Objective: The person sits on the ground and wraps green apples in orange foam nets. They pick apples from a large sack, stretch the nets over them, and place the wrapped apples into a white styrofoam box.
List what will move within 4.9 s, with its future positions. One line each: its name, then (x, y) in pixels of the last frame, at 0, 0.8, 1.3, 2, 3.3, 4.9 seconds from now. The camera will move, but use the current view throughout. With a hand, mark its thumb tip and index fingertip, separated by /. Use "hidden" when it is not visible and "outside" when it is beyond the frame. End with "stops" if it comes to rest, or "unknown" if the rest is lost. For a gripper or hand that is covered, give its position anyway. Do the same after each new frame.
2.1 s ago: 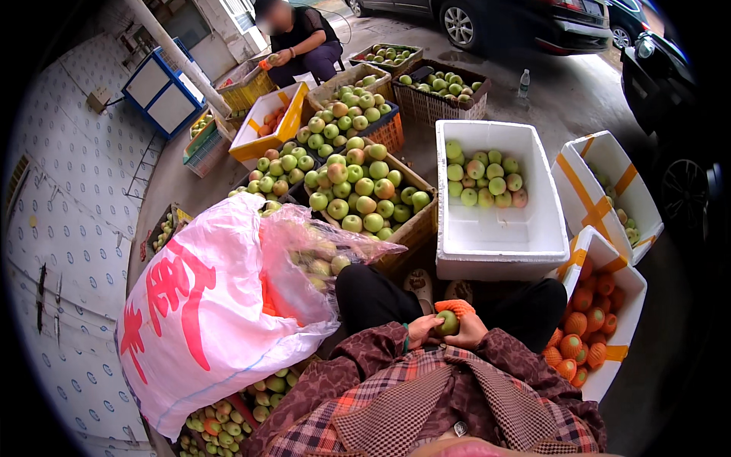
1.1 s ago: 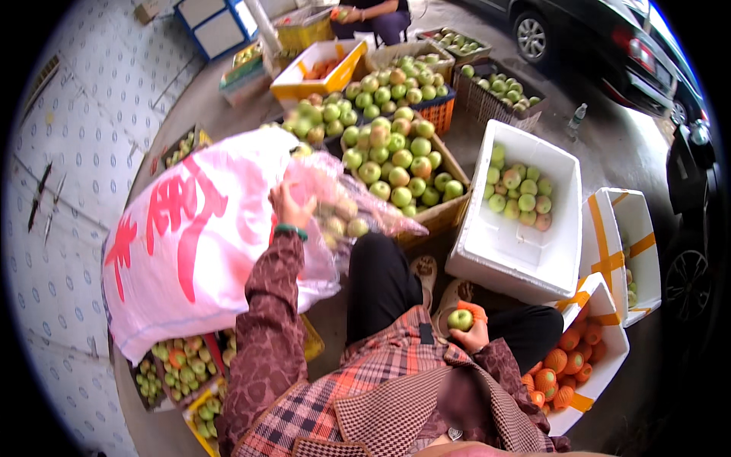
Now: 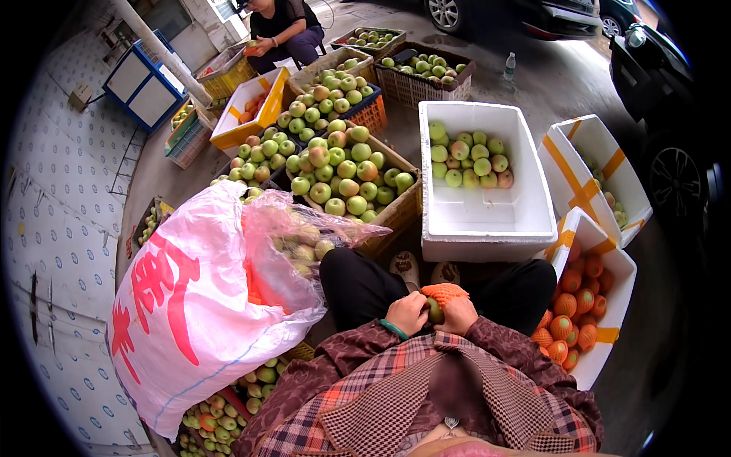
left hand: (427, 311)/(425, 305) (430, 313)/(429, 307) (431, 313)/(429, 308) (426, 303)/(430, 288) (424, 302)/(428, 290) (416, 274)/(434, 278)
right hand: (435, 322)/(428, 292) (436, 329)/(433, 305) (435, 329)/(432, 308) (427, 323)/(427, 285) unknown

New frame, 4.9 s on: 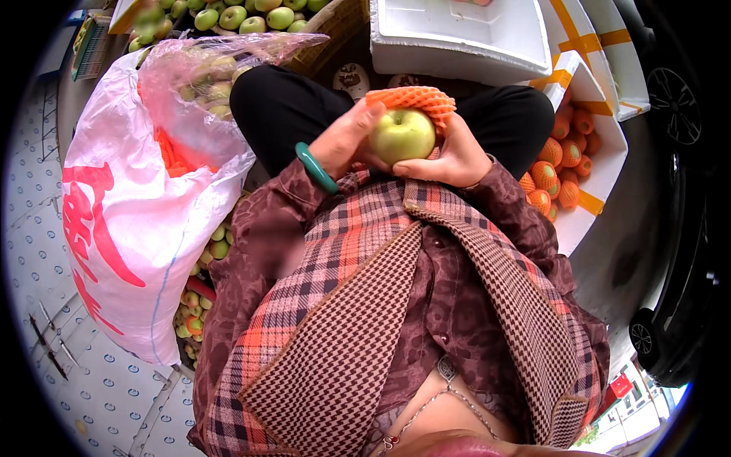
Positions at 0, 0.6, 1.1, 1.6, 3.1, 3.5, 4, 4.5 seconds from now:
green apple: (402, 137) (395, 159) (410, 107) (412, 96) (408, 82) (413, 80) (408, 72) (563, 127)
orange foam net: (413, 103) (386, 117) (407, 73) (412, 94) (408, 81) (414, 79) (408, 71) (563, 127)
left hand: (366, 89)/(394, 95) (355, 109)/(399, 100) (365, 91)/(363, 83) (361, 58)/(377, 42) (371, 56)/(389, 55) (369, 48)/(402, 44) (370, 46)/(387, 32) (399, 60)/(408, 35)
right hand: (407, 172)/(397, 106) (416, 199)/(382, 117) (402, 135)/(411, 68) (400, 125)/(437, 39) (452, 56)/(417, 51) (456, 61)/(425, 49) (449, 63)/(426, 58) (591, 142)/(578, 119)

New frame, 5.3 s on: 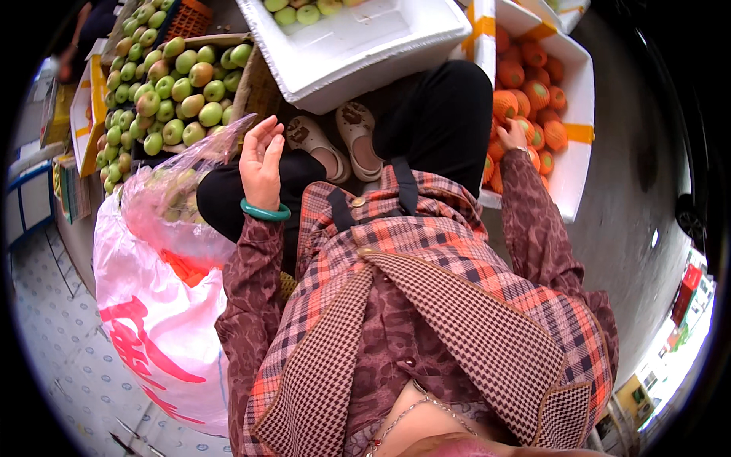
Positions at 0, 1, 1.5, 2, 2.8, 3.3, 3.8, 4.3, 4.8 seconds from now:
large white sack with red characters: (166, 308) (166, 321) (177, 322) (182, 324) (175, 322) (180, 311) stops
orange foam net: hidden hidden hidden hidden hidden (159, 217) (151, 210) (154, 125) (164, 153)
orange foam net: hidden hidden hidden hidden hidden hidden hidden (173, 105) (185, 147)
left hand: (276, 137)/(271, 119) (179, 237)/(180, 236) (180, 270)/(160, 280) (187, 252)/(159, 261) (140, 236)/(134, 241) (175, 224)/(146, 219) (160, 216)/(147, 217) (180, 120)/(145, 121) (165, 156)/(145, 145)
right hand: (498, 126)/(508, 115) (426, 62)/(417, 44) (436, 58)/(428, 44) (447, 74)/(440, 60) (443, 70)/(437, 55) (438, 71)/(432, 56) (434, 81)/(429, 64) (429, 86)/(425, 69) (390, 117)/(385, 104)

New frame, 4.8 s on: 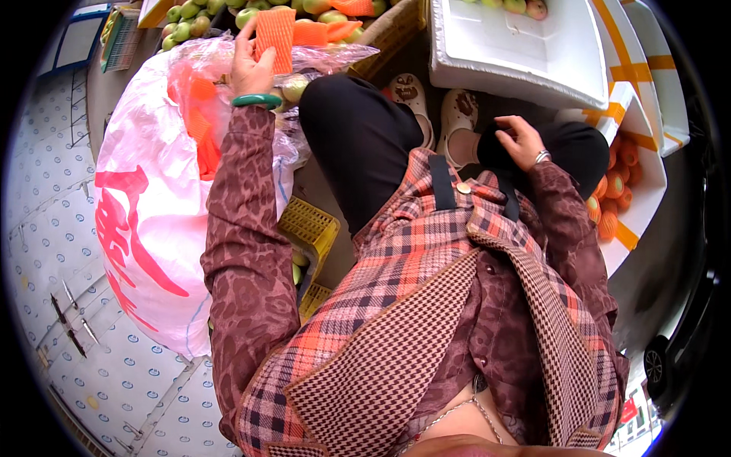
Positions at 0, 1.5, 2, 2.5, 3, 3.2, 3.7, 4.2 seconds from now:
orange foam net: (274, 40) (589, 210) (587, 217) (565, 172) (503, 175) (486, 170) (467, 167) (491, 172)
orange foam net: hidden (404, 138) (400, 143) (312, 34) (282, 29) stops
left hand: (274, 44)/(258, 20) (384, 147)/(390, 132) (393, 170)/(395, 151) (309, 56)/(278, 36) (471, 148)/(483, 136) (453, 129)/(458, 122) (471, 132)/(481, 137) (492, 147)/(502, 149)
right hand: (499, 133)/(499, 120) (611, 209)/(608, 185) (606, 213)/(606, 193) (584, 165)/(585, 151) (493, 148)/(495, 112) (491, 152)/(486, 119) (513, 186)/(496, 157) (539, 201)/(507, 156)

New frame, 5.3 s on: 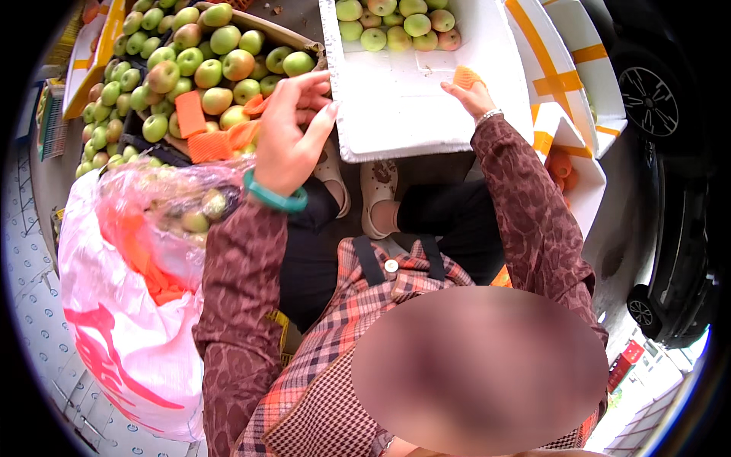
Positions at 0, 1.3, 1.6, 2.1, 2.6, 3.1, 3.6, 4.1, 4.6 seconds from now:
orange foam net: (467, 79) (413, 48) (422, 105) (404, 215) (413, 200) (417, 223) (423, 195) (417, 131) (438, 106)
green apple: hidden (388, 75) (382, 125) (392, 223) (397, 204) (402, 220) (405, 205) (390, 155) (403, 127)
left hand: (330, 107)/(325, 77) (375, 96)/(351, 67) (385, 109)/(385, 91) (396, 211)/(383, 202) (401, 195)/(391, 187) (408, 203)/(401, 189) (416, 190)/(403, 175) (392, 136)/(401, 134) (403, 116)/(395, 95)
right hand: (441, 83)/(453, 78) (390, 110)/(399, 53) (372, 162)/(392, 93) (386, 247)/(387, 209) (389, 228)/(394, 193) (389, 252)/(398, 212) (396, 239)/(409, 183) (389, 181)/(398, 120) (401, 158)/(421, 104)

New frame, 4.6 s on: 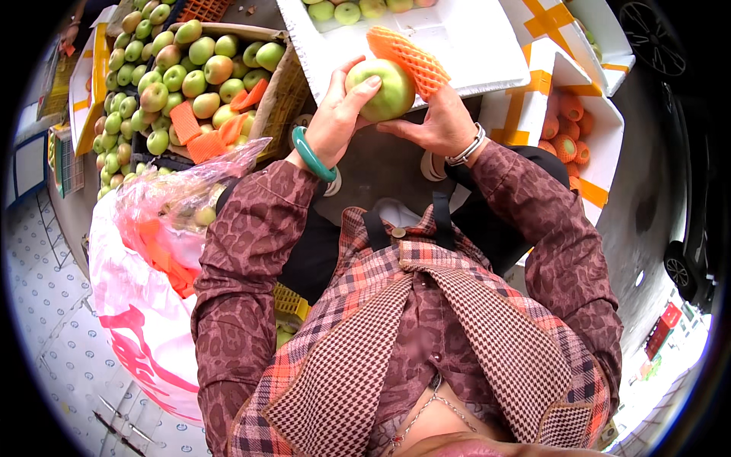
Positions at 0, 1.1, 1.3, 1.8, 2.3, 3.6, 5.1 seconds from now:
orange foam net: (411, 59) (376, 120) (383, 117) (382, 66) (406, 69) (458, 63) hidden
green apple: (379, 90) (403, 158) (413, 153) (400, 99) (406, 67) (458, 63) hidden
left hand: (372, 78)/(368, 60) (367, 100)/(399, 96) (364, 110)/(399, 93) (354, 88)/(353, 75) (389, 104)/(361, 49) (335, 61)/(351, 48) (236, 126)/(218, 116)
right hand: (384, 123)/(392, 62) (449, 189)/(379, 118) (460, 181)/(387, 112) (413, 133)/(395, 57) (417, 90)/(414, 27) (459, 99)/(458, 31) (530, 137)/(538, 116)

